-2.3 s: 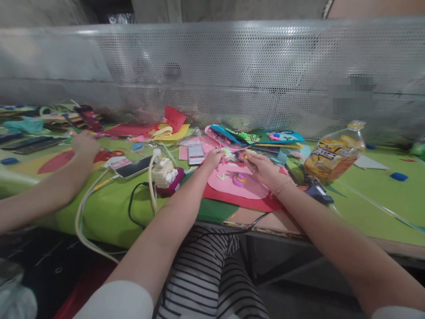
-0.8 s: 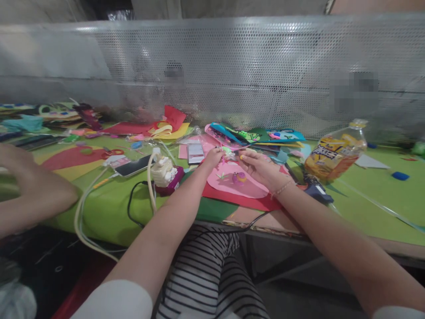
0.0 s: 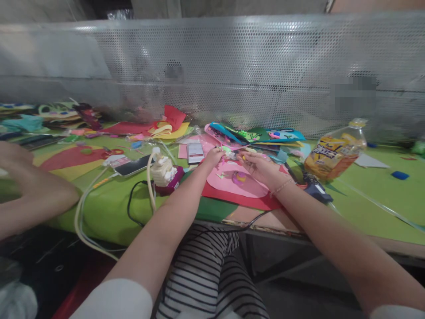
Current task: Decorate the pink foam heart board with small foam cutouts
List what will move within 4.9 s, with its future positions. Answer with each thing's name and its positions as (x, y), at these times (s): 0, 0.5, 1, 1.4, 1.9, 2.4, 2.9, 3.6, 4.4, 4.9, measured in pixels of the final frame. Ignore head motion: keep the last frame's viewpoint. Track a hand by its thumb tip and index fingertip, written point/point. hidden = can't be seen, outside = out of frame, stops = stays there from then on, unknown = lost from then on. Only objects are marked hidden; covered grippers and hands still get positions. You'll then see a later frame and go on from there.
right hand: (243, 158)/(244, 153) (245, 155)/(244, 153) (242, 157)/(243, 152) (245, 156)/(245, 152) (244, 156)/(245, 150) (247, 154)/(248, 150) (247, 153)/(248, 152) (249, 153)/(252, 148) stops

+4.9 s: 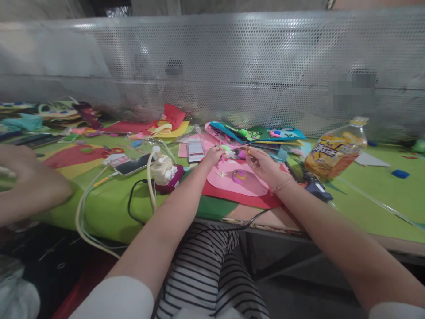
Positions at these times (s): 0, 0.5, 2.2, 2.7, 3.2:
small yellow foam cutout: hidden (253, 152) (223, 164) (223, 169) (223, 169)
right hand: (250, 150)/(251, 148) (253, 148)/(254, 148) (224, 167)/(220, 169) (228, 165)/(222, 167) (229, 160)/(224, 165)

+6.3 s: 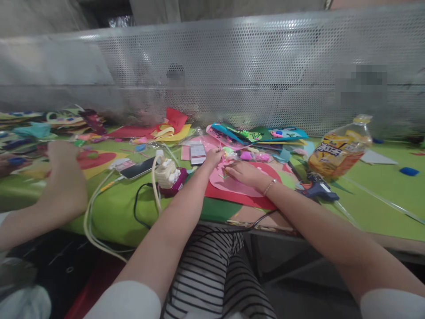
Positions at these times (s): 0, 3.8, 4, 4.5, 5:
left hand: (226, 151)/(223, 156) (161, 78)/(191, 88) (228, 121)/(232, 126) (225, 154)/(227, 156) (231, 159)/(229, 162)
right hand: (226, 170)/(225, 175) (238, 152)/(240, 155) (239, 155)/(240, 157) (236, 159)/(236, 160) (236, 160)/(236, 160)

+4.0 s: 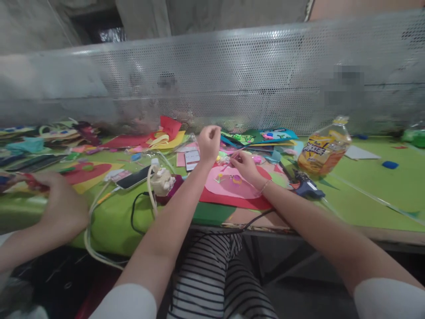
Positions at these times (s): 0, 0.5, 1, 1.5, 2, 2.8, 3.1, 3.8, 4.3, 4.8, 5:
left hand: (218, 129)/(222, 133) (219, 159)/(221, 161) (224, 164)/(224, 166) (225, 167)/(224, 169) (223, 170)/(224, 171) (222, 169)/(224, 170) (223, 169)/(224, 170) (221, 165)/(223, 168) (221, 164)/(222, 169) (220, 169)/(222, 168) (220, 169)/(222, 168)
right hand: (231, 160)/(233, 162) (229, 163)/(229, 164) (229, 164)/(229, 164) (229, 165)/(229, 165) (231, 164)/(231, 164) (233, 165)/(232, 163) (234, 162)/(234, 161) (230, 158)/(227, 156) (222, 155)/(219, 157) stops

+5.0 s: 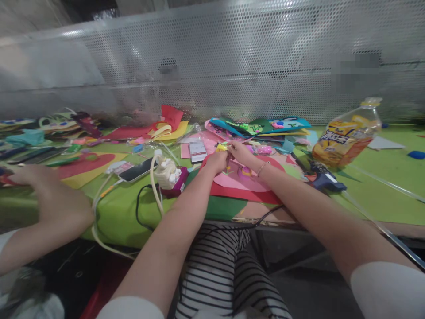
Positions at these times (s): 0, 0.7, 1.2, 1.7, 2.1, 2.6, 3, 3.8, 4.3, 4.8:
right hand: (228, 148)/(225, 150) (230, 146)/(227, 147) (231, 145)/(230, 147) (233, 142)/(235, 146) (240, 156)/(238, 157) (238, 153)/(237, 159) (239, 154)/(237, 161) (237, 158)/(238, 166) stops

